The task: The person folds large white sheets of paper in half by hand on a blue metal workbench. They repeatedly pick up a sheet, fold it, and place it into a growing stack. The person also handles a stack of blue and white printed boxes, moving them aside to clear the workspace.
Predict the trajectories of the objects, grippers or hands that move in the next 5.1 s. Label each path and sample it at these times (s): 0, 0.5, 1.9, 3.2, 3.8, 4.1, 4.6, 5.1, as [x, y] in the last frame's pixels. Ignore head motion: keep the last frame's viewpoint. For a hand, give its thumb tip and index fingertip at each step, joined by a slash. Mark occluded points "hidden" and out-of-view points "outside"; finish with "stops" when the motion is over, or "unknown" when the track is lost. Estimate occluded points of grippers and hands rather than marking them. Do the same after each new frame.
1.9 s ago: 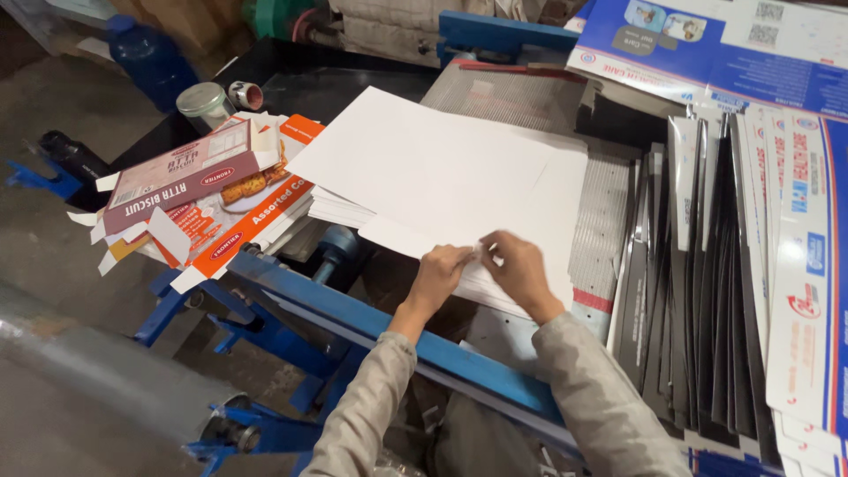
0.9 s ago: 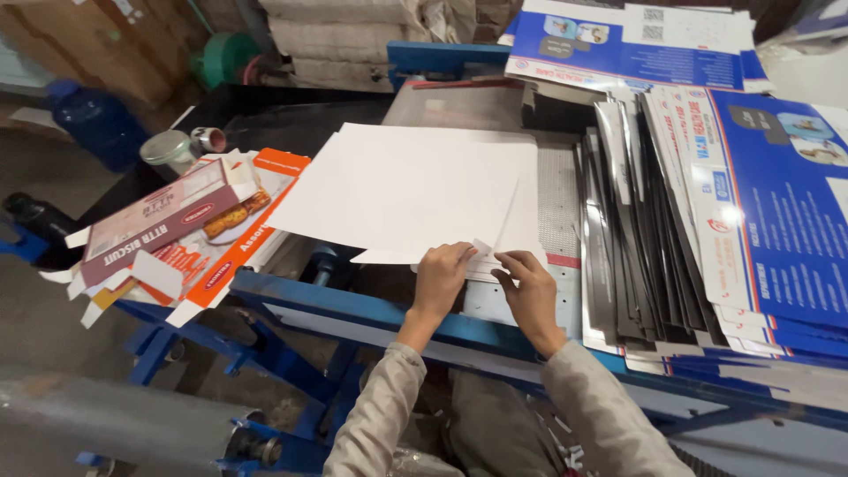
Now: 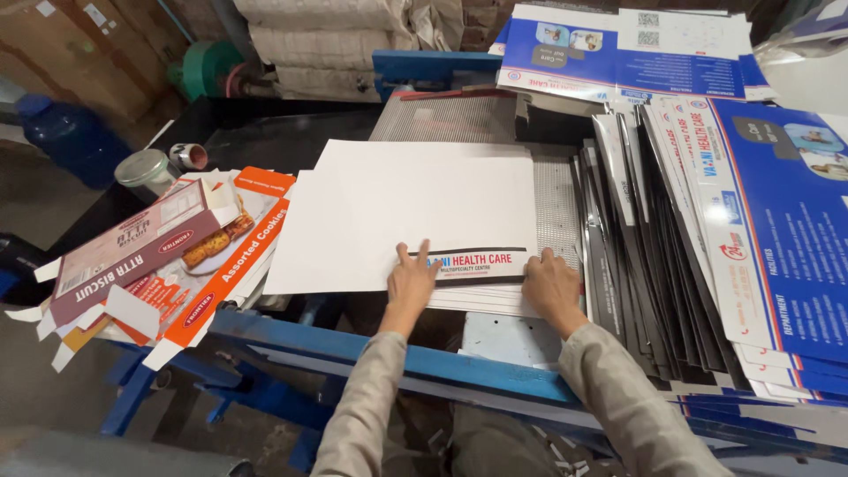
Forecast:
white folder sheet with blue printed side: [408, 223] [406, 224] [408, 235] hidden [769, 218] stops
left hand: [440, 267]/[421, 242] [431, 281]/[428, 247] [403, 264]/[382, 249] [365, 259]/[347, 257] [404, 279]/[393, 284] [403, 279]/[398, 279] [391, 284]/[397, 278] [412, 287]/[391, 251]
right hand: [531, 274]/[535, 273] [431, 268]/[434, 229] [497, 296]/[493, 269] unknown

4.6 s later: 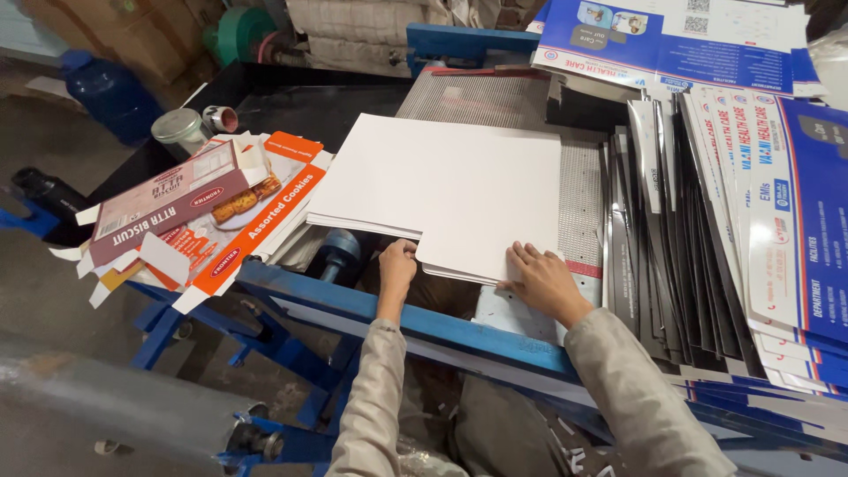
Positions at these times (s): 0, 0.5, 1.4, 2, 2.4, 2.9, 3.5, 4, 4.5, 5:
white folder sheet with blue printed side: [444, 186] [448, 185] [436, 185] [436, 183] [436, 183] [470, 155] [477, 153] [470, 154] [478, 156] [482, 154]
stack of white die-cut sheets: [444, 201] [446, 202] [385, 183] stops
left hand: [408, 252]/[414, 247] [429, 255]/[412, 218] [503, 211]/[484, 187] [450, 211]/[429, 192] [456, 230]/[437, 205] [450, 210]/[433, 198] [461, 241]/[452, 231] [457, 252]/[429, 225] [466, 255]/[439, 226] [468, 254]/[451, 221]
right hand: [498, 288]/[511, 247] [508, 266]/[517, 263] [519, 218]/[522, 198] [526, 217]/[536, 202] [547, 239]/[544, 227] [470, 250]/[463, 245] [464, 240]/[461, 236] [473, 246]/[475, 235] [487, 232]/[483, 232] [484, 239]/[481, 230]

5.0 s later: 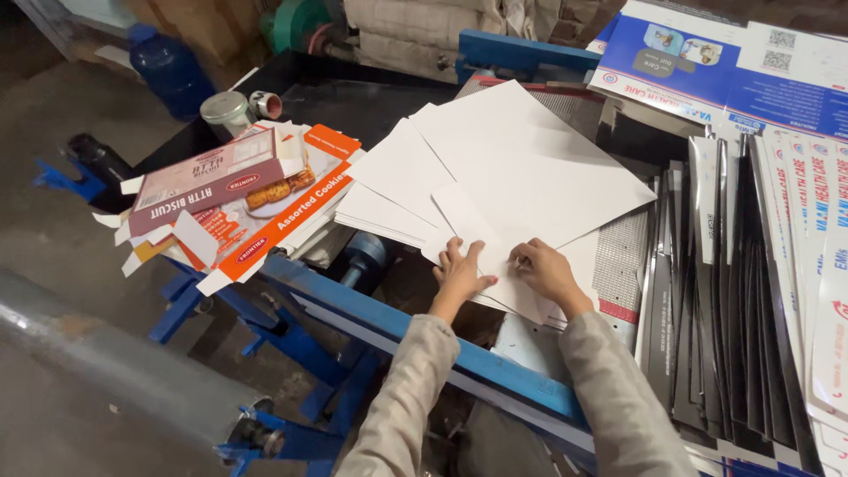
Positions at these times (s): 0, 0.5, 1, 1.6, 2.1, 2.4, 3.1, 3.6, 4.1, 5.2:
white folder sheet with blue printed side: [523, 179] [529, 185] [523, 180] [520, 180] [519, 178] [512, 186] [472, 207] [458, 225] [463, 223] [464, 219]
left hand: [495, 283]/[481, 245] [498, 271]/[493, 265] [496, 268]/[495, 267] [492, 266]/[492, 266] [494, 261]/[490, 259] [503, 271]/[499, 268] [526, 298]/[513, 297] [477, 268]/[461, 256] [476, 270]/[492, 250] [516, 254]/[505, 231]
right hand: [514, 270]/[512, 261] [513, 260]/[513, 255] [500, 264]/[496, 260] [503, 263]/[499, 256] [527, 255]/[532, 250] outside [535, 311]/[534, 303] [585, 288]/[587, 290] [557, 275]/[552, 249] [549, 243]/[567, 214]

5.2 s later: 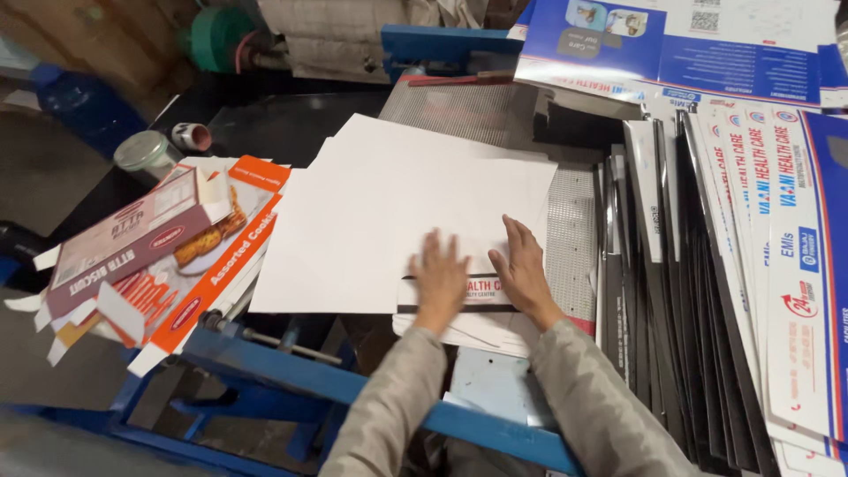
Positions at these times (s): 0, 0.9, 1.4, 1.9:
white folder sheet with blue printed side: [404, 236] [407, 225] [406, 222] [426, 221]
left hand: [465, 263]/[451, 240] [476, 324]/[472, 292] [478, 300]/[473, 286] [495, 300]/[491, 297]
right hand: [492, 252]/[508, 219] [503, 333]/[511, 305] [499, 299]/[497, 297] [504, 292]/[506, 291]

